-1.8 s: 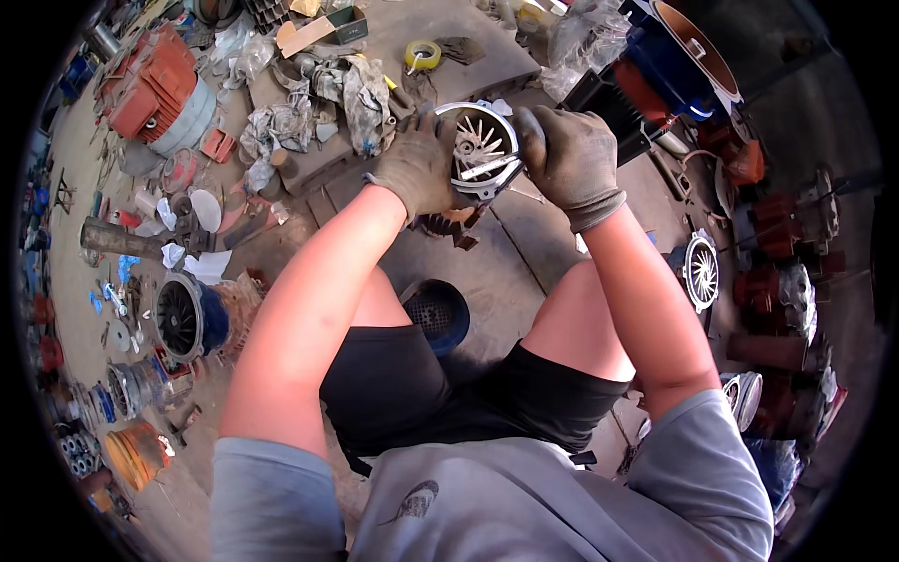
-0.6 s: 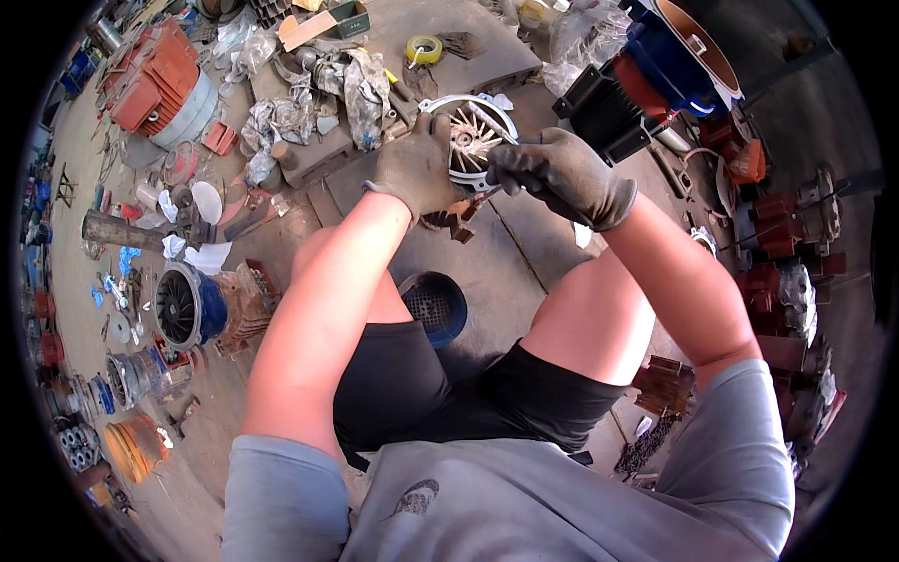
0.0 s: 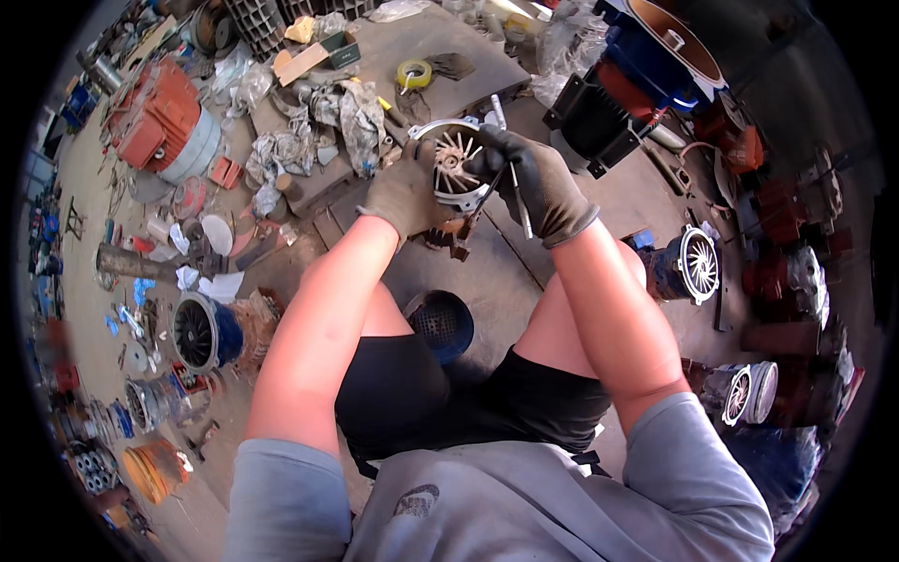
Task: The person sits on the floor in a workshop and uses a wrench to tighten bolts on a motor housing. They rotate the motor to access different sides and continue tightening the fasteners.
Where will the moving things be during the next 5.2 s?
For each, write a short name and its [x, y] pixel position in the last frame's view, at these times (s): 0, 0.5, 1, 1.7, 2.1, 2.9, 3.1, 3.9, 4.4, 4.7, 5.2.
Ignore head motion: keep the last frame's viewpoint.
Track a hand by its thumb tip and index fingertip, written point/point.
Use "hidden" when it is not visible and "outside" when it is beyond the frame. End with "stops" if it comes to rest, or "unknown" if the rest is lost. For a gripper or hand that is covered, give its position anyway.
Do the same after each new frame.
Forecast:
blue and rusty motor with silver impeller: [449, 176] [456, 176] [440, 169] [434, 166] [464, 180] [458, 174] stops
T-handle socket wrench: [510, 169] [611, 248] [557, 350] stops
small steel wrench: hidden hidden hidden hidden hidden [488, 231] [479, 231] [480, 235] [472, 241] [469, 237] [483, 222]
left hand: [452, 213]/[422, 147] [434, 207]/[425, 131] [404, 193]/[429, 126] [411, 189]/[428, 128] [427, 210]/[452, 126] [461, 210]/[444, 131] [455, 212]/[441, 134] [460, 219]/[434, 138] [458, 210]/[423, 134] [456, 207]/[426, 136] [459, 210]/[430, 136]
right hand: [487, 137]/[477, 143] [605, 270]/[598, 262] [526, 413]/[555, 403] [512, 433]/[503, 439] [550, 411]/[548, 403] [490, 233]/[487, 252] [485, 235]/[484, 253] [483, 236]/[477, 253] [476, 235]/[472, 246] [476, 238]/[465, 247] [484, 223]/[493, 246]

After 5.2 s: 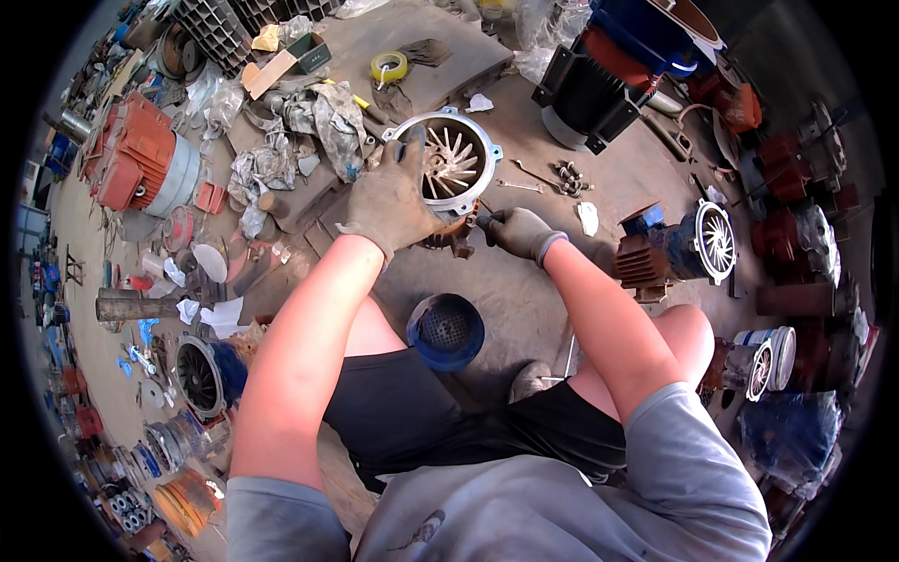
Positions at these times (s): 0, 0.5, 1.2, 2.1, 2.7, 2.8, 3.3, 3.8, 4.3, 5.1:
small steel wrench: [480, 219] [475, 222] [474, 223] [472, 223] [471, 227] [470, 228] [527, 184] [488, 247] [475, 224] [477, 214]
left hand: [452, 213]/[409, 136] [454, 220]/[408, 133] [445, 220]/[405, 135] [455, 216]/[405, 135] [453, 213]/[398, 134] [451, 211]/[398, 132] [467, 200]/[376, 153] [388, 216]/[409, 117] [445, 237]/[409, 142] [435, 229]/[397, 142]
right hand: [481, 221]/[494, 243] [477, 221]/[498, 242] [473, 222]/[491, 242] [474, 223]/[490, 245] [468, 222]/[479, 244] [468, 223]/[479, 247] [538, 180]/[545, 192] [503, 258]/[500, 254] [474, 227]/[482, 246] [473, 216]/[490, 234]

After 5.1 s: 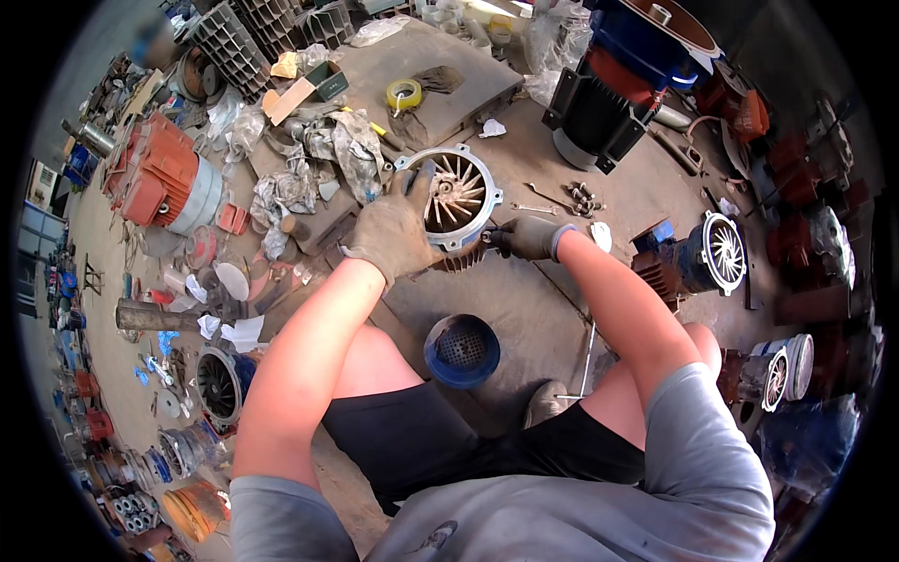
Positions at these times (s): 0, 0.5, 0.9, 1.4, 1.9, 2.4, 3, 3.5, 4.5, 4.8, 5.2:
right hand: [489, 238]/[506, 255] [485, 238]/[489, 263] [493, 245]/[485, 252] [492, 237]/[504, 259] [491, 236]/[505, 252] [487, 237]/[510, 248] [486, 245]/[485, 261] [496, 240]/[511, 258] [494, 242]/[498, 245] [489, 242]/[493, 254] [488, 249]/[489, 252]

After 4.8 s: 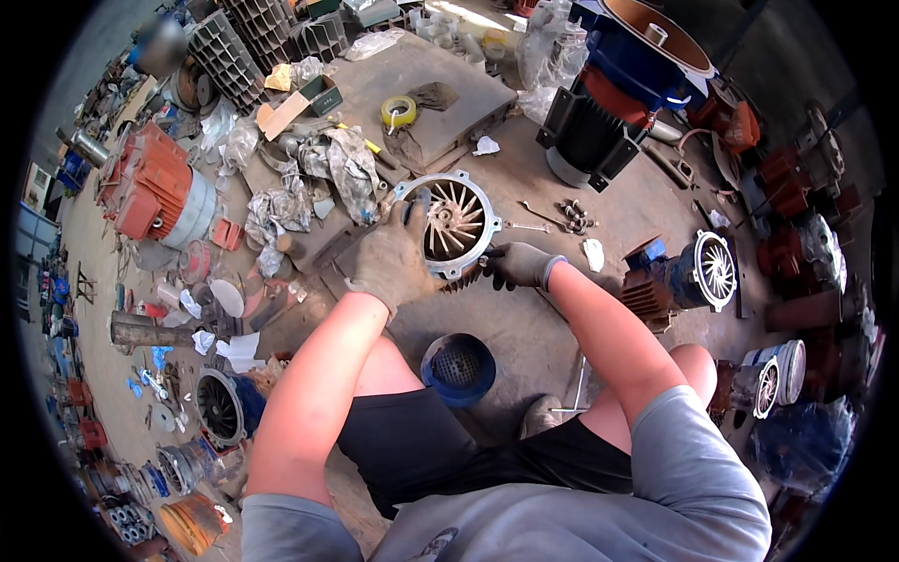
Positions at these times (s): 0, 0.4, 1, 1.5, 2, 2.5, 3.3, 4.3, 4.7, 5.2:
small steel wrench: [487, 261] [487, 265] [488, 261] [489, 262] [489, 262] [490, 266] [497, 271] [499, 240] [490, 252] [505, 242]
left hand: [445, 277]/[408, 197] [444, 275]/[403, 198] [445, 275]/[409, 200] [446, 281]/[410, 202] [443, 273]/[410, 197] [439, 273]/[407, 196] [453, 273]/[437, 185] [444, 266]/[425, 182] [437, 268]/[426, 185] [434, 267]/[434, 180]
right hand: [484, 265]/[488, 275] [483, 270]/[483, 273] [486, 259]/[495, 271] [484, 262]/[493, 272] [485, 265]/[506, 278] [483, 267]/[499, 286] [498, 277]/[493, 284] [490, 250]/[502, 247] [487, 255]/[497, 265] [504, 250]/[505, 245]

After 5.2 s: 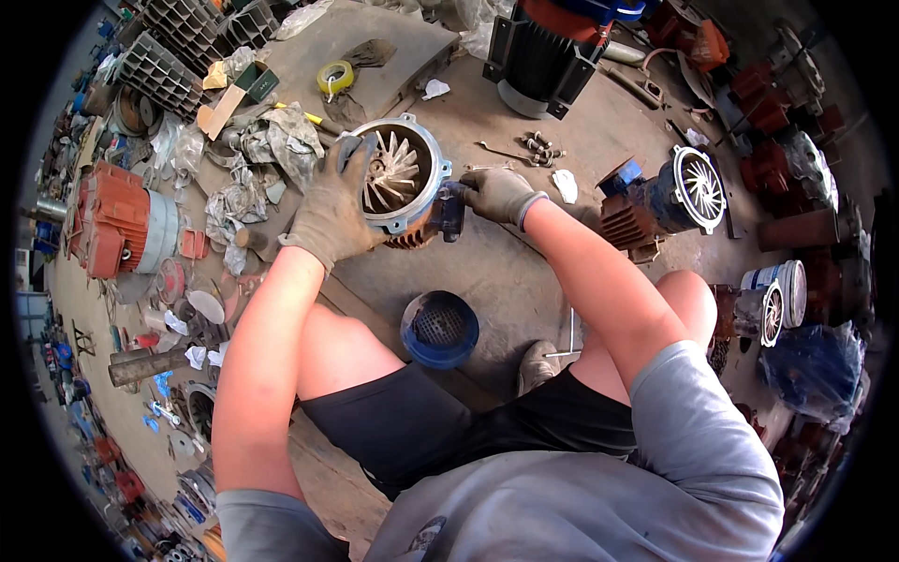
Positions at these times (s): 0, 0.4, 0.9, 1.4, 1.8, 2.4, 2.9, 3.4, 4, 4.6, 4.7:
small steel wrench: [461, 187] [460, 190] [458, 193] [457, 197] [455, 195] [485, 242] [517, 293] [486, 248] [422, 301] [367, 345] [375, 324]
left hand: [384, 228]/[364, 136] [387, 225]/[362, 140] [389, 224]/[364, 137] [394, 225]/[365, 140] [394, 224]/[365, 137] [389, 232]/[363, 141] [375, 224]/[376, 144] [396, 151]/[338, 146] [377, 158]/[320, 160] [443, 362]/[443, 367] [444, 353]/[446, 358]
right hand: [460, 196]/[462, 190] [464, 191]/[456, 184] [455, 194]/[453, 190] [455, 202]/[451, 195] [458, 200]/[451, 189] [456, 202]/[465, 193] [528, 297]/[530, 282] [496, 251]/[501, 247] [425, 318]/[420, 312] [381, 340]/[384, 331] [384, 327]/[389, 317]

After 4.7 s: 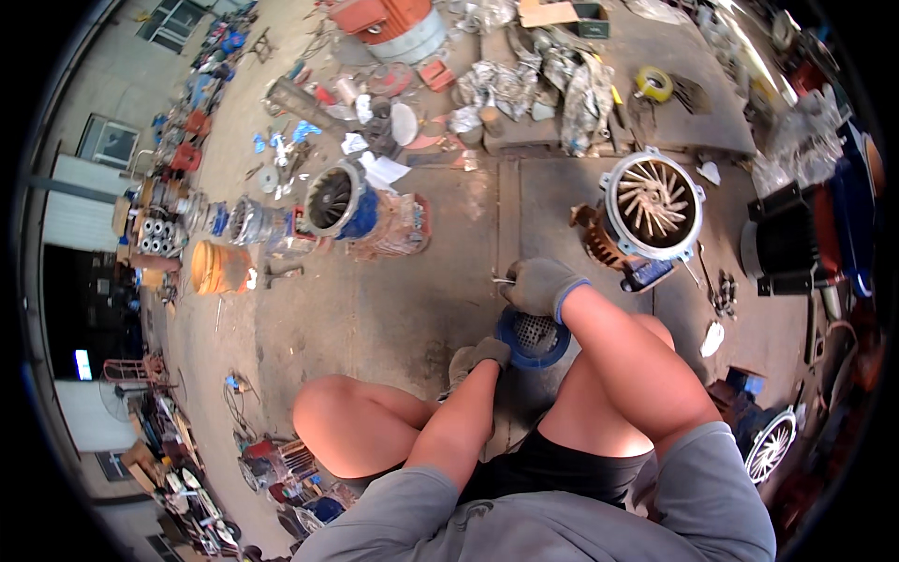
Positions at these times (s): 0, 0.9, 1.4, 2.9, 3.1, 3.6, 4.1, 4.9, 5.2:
small steel wrench: [503, 281] [467, 328] hidden hidden hidden [364, 315] [383, 322] [398, 322] [398, 322]
blue perforated fan cover: [534, 334] [399, 342] [343, 314] [393, 320] [399, 318] [390, 305] stops
left hand: [504, 345]/[499, 349] [380, 341]/[379, 335] [327, 307]/[336, 302] [390, 316]/[383, 309] [390, 313]/[387, 308] [373, 302]/[389, 301] [390, 329]/[400, 328] [401, 306]/[404, 308] [402, 299]/[403, 294]
right hand: [509, 291]/[515, 288] [458, 324]/[472, 326] [362, 361]/[380, 301] [390, 291]/[397, 281] [393, 292]/[402, 282] [380, 315]/[388, 314] [396, 332]/[400, 331] [417, 288]/[418, 280] [427, 298]/[427, 288]

